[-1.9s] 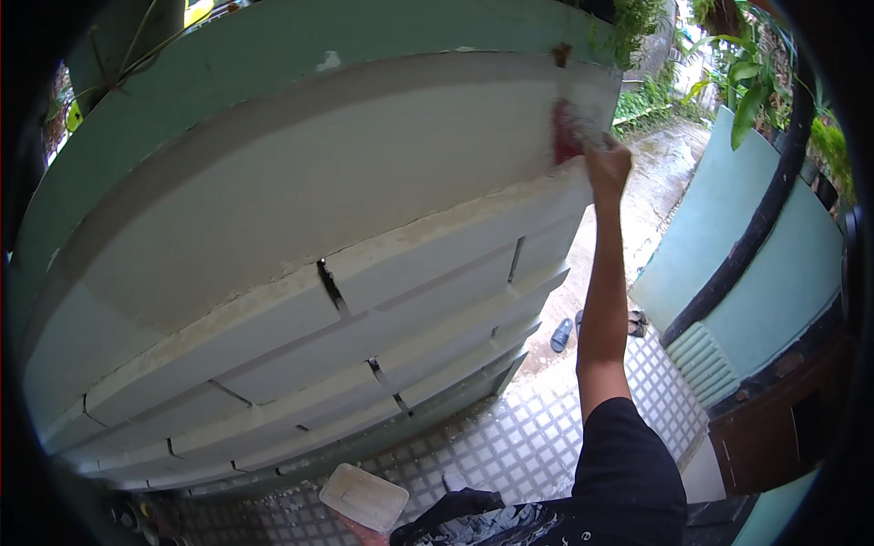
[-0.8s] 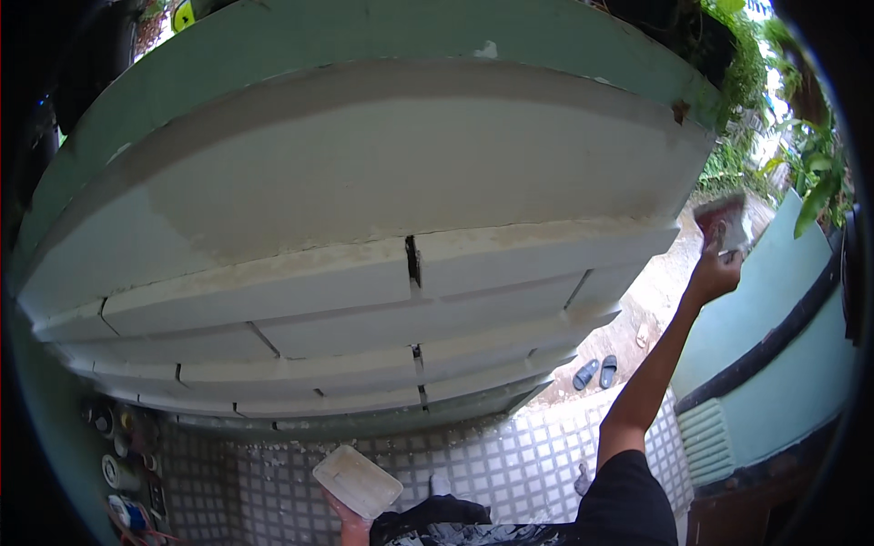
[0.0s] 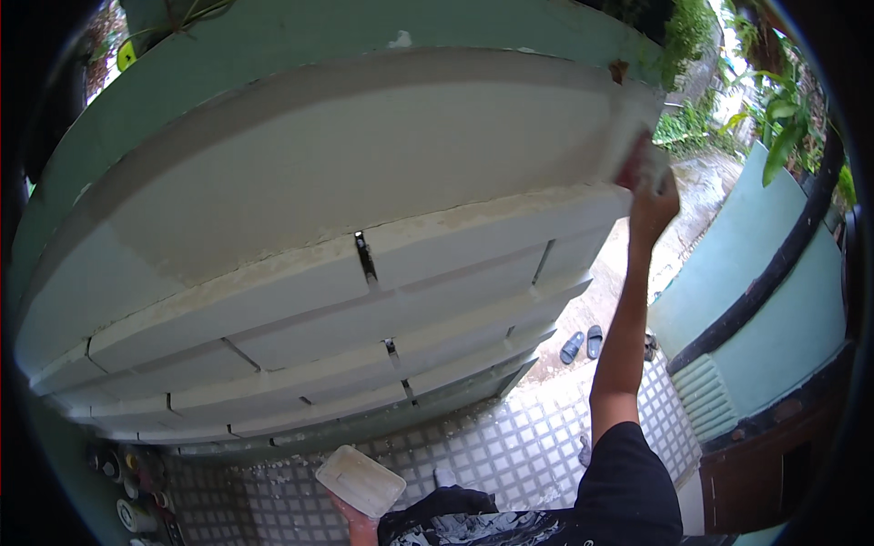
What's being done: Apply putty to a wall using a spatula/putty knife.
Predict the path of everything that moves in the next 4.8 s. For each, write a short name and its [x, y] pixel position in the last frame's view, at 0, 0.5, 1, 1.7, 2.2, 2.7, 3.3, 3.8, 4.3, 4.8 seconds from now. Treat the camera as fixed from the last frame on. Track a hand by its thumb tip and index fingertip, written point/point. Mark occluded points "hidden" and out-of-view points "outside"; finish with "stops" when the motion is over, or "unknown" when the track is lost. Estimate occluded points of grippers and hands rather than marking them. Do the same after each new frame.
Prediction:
red putty scraper: [642, 161] [491, 309] [353, 493] [265, 505] [277, 511] [259, 491] [255, 481] [231, 478] [214, 469] [230, 455]
rectangular plastic putty tub: [361, 482] [371, 474] [341, 473] [275, 509] [266, 514] [257, 491] [258, 472] [237, 470] [217, 472] [221, 471]
left hand: [322, 483]/[340, 459] [325, 476]/[351, 450] [304, 482]/[337, 452] [237, 499]/[270, 477] [229, 502]/[254, 479] [220, 483]/[249, 464] [220, 463]/[252, 451] [203, 450]/[236, 446] [190, 452]/[214, 447] [195, 452]/[216, 448]
right hand: [643, 160]/[647, 157] [520, 326]/[515, 307] [387, 487]/[369, 486] [279, 507]/[263, 479] [287, 518]/[279, 494] [267, 500]/[261, 479] [260, 489]/[252, 466] [232, 481]/[235, 467] [217, 472]/[227, 456] [230, 470]/[248, 451]

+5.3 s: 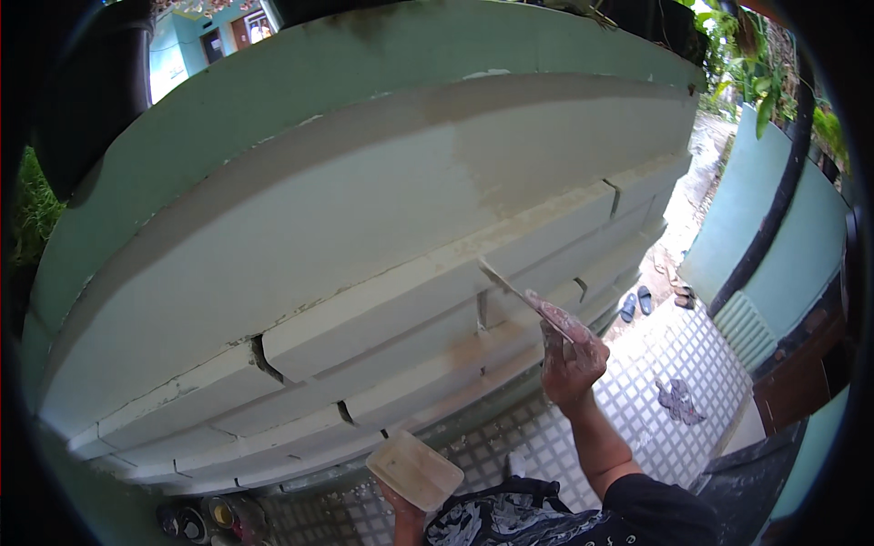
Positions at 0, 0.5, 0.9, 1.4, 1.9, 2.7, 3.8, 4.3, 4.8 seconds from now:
red putty scraper: [541, 307] [432, 139] [431, 163] [425, 189] [452, 186] [429, 199] [403, 226] [429, 201] [417, 149]
rectangular plastic putty tub: [414, 471] [414, 483] [408, 485] [402, 489] [401, 489] [410, 487] stops
left hand: [372, 471]/[393, 449] [375, 486]/[392, 462] [368, 488]/[385, 464] [359, 492]/[377, 467] [361, 493]/[378, 470] [365, 492]/[384, 466] [370, 489]/[395, 463] [365, 489]/[383, 467] [366, 485]/[384, 463]
right hand: [546, 328]/[545, 309] [452, 188]/[439, 177] [453, 217]/[436, 203] [450, 237]/[426, 223] [477, 226]/[456, 210] [459, 252]/[431, 239] [445, 275]/[429, 248] [456, 239]/[454, 202] [446, 211]/[425, 164]

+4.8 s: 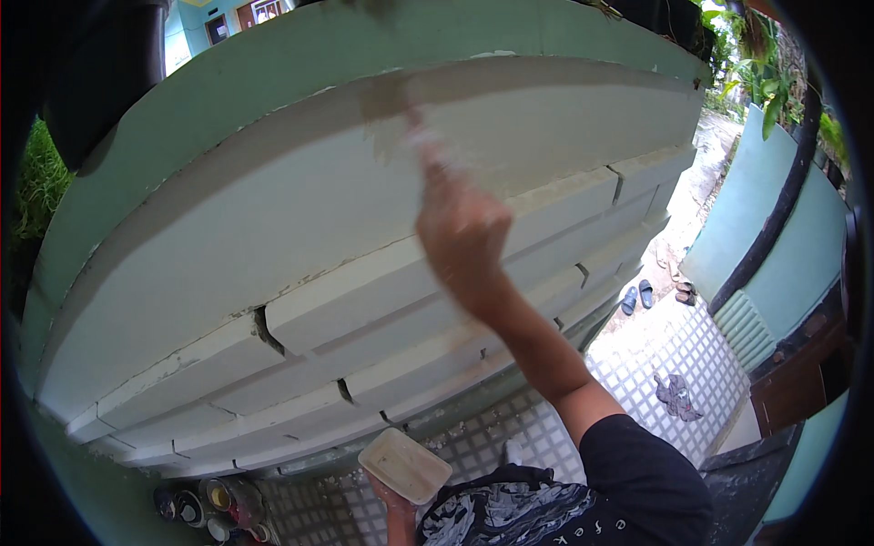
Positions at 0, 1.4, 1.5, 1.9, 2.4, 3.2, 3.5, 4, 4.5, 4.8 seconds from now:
red putty scraper: [419, 126] [492, 159] [546, 155] [412, 211] [313, 232] [500, 145] [420, 130] [445, 391] [466, 406] [471, 415]
rectangular plastic putty tub: [404, 465] [397, 469] [403, 465] [413, 460] [411, 461] [391, 477] [390, 470] [420, 430] [443, 411] [455, 404]
left hand: [362, 467]/[381, 445] [364, 468]/[385, 443] [360, 473]/[381, 448] [365, 467]/[386, 445] [369, 462]/[391, 441] [347, 476]/[373, 451] [353, 474]/[373, 449] [373, 428]/[402, 400] [393, 421]/[421, 393] [406, 415]/[436, 390]
right hand: [447, 188]/[427, 140] [503, 194]/[515, 156] [543, 183]/[558, 147] [447, 248]/[438, 214] [376, 242]/[333, 238] [519, 174]/[523, 126] [435, 188]/[414, 137] [465, 383]/[466, 359] [471, 414]/[465, 391] [472, 421]/[463, 404]

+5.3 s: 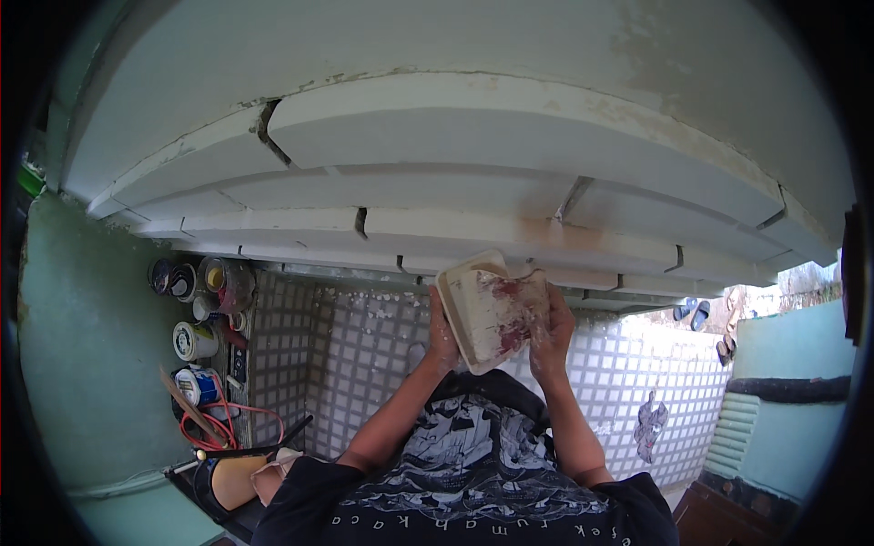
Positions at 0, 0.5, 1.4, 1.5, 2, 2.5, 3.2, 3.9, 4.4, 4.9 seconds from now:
red putty scraper: [503, 310] [566, 292] [674, 66] [609, 29] outside outside [468, 21] [642, 5] [719, 89] [683, 73]
rectangular plastic putty tub: [474, 311] [443, 329] [354, 331] [352, 330] [350, 323] [345, 326] [351, 318] [360, 321] [357, 316] [365, 313]
left hand: [427, 288]/[473, 276] [391, 311]/[427, 292] [309, 308]/[345, 293] [312, 304]/[347, 291] [310, 298]/[342, 289] [306, 297]/[341, 289] [311, 296]/[344, 285] [321, 295]/[354, 286] [320, 291]/[350, 282] [328, 288]/[357, 278]
right hand: [522, 308]/[526, 287] [589, 313]/[616, 275] [655, 108]/[702, 80] [568, 88]/[598, 40] [590, 61]/outside [503, 43]/outside [511, 98]/[550, 36] [616, 69]/[661, 9] [697, 129]/[754, 90] [661, 124]/[718, 100]

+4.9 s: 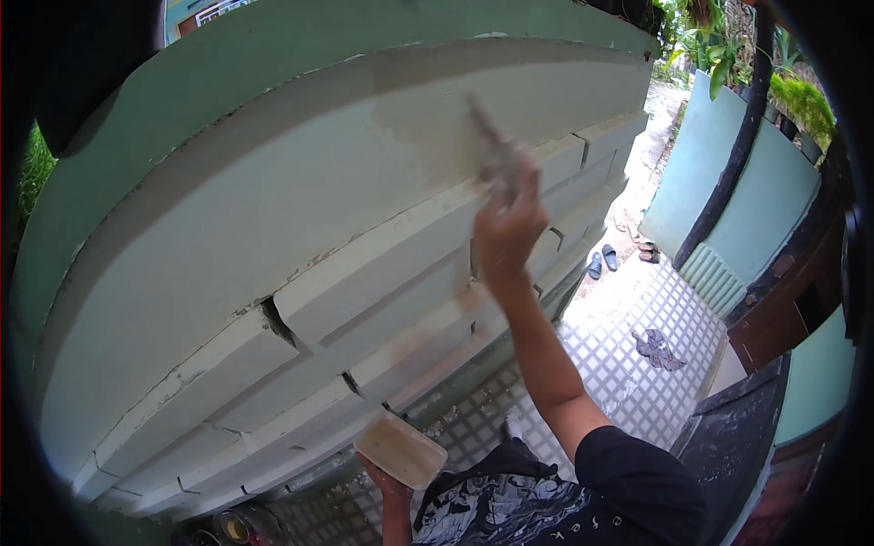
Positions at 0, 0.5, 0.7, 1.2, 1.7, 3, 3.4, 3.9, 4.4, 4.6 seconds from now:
red putty scraper: [492, 143] [478, 163] [523, 147] [556, 161] [492, 154] [443, 168] [513, 143] [477, 152] [483, 146] [521, 139]
rectangular plastic putty tub: [400, 449] [413, 441] [418, 438] [430, 429] [433, 428] [415, 456] [420, 462] stops
right hand: [497, 175]/[513, 141] [503, 182]/[516, 153] [548, 141]/[567, 110] [589, 135]/[581, 120] [510, 137]/[502, 123] [466, 150]/[457, 136] [528, 130]/[520, 115] [497, 138]/[485, 122] [505, 133]/[489, 122] [539, 127]/[527, 113]

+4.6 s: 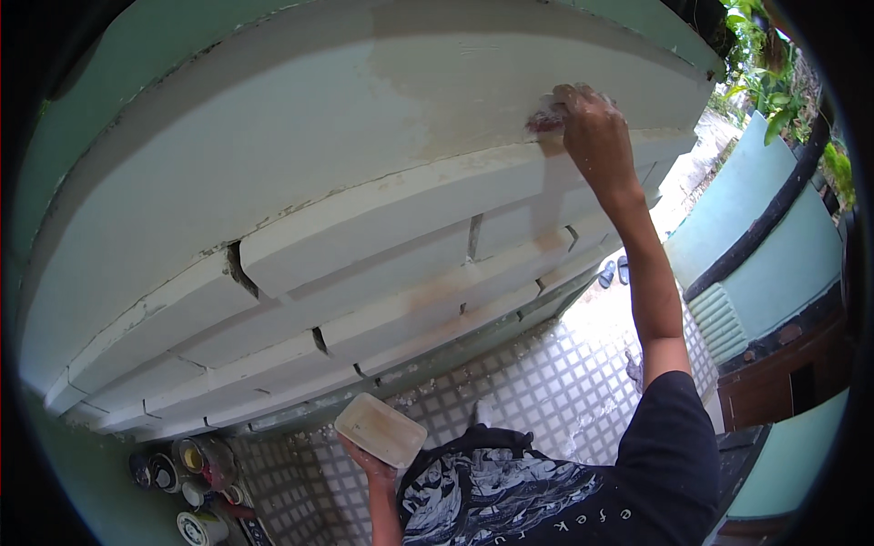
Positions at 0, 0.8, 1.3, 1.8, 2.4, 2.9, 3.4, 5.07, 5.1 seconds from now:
red putty scraper: [548, 119] [521, 118] [569, 98] [549, 113] [552, 125] [541, 92] [349, 274] [440, 361] [442, 359]
rectangular plastic putty tub: [380, 430] [383, 425] [377, 435] [365, 440] [374, 436] [375, 433] [380, 410] [416, 385] [417, 385]
left hand: [336, 434]/[355, 411] [338, 429]/[358, 406] [331, 442]/[351, 415] [320, 450]/[339, 417] [335, 441]/[352, 414] [332, 438]/[350, 411] [335, 420]/[351, 390] [372, 392]/[399, 356] [371, 393]/[398, 358]
right hand: [570, 110]/[559, 92] [527, 114]/[535, 87] [557, 148]/[569, 120] [546, 153]/[563, 114] [542, 162]/[563, 116] [542, 135]/[568, 87] [395, 307]/[392, 242] [464, 356]/[449, 327] [465, 355]/[451, 327]

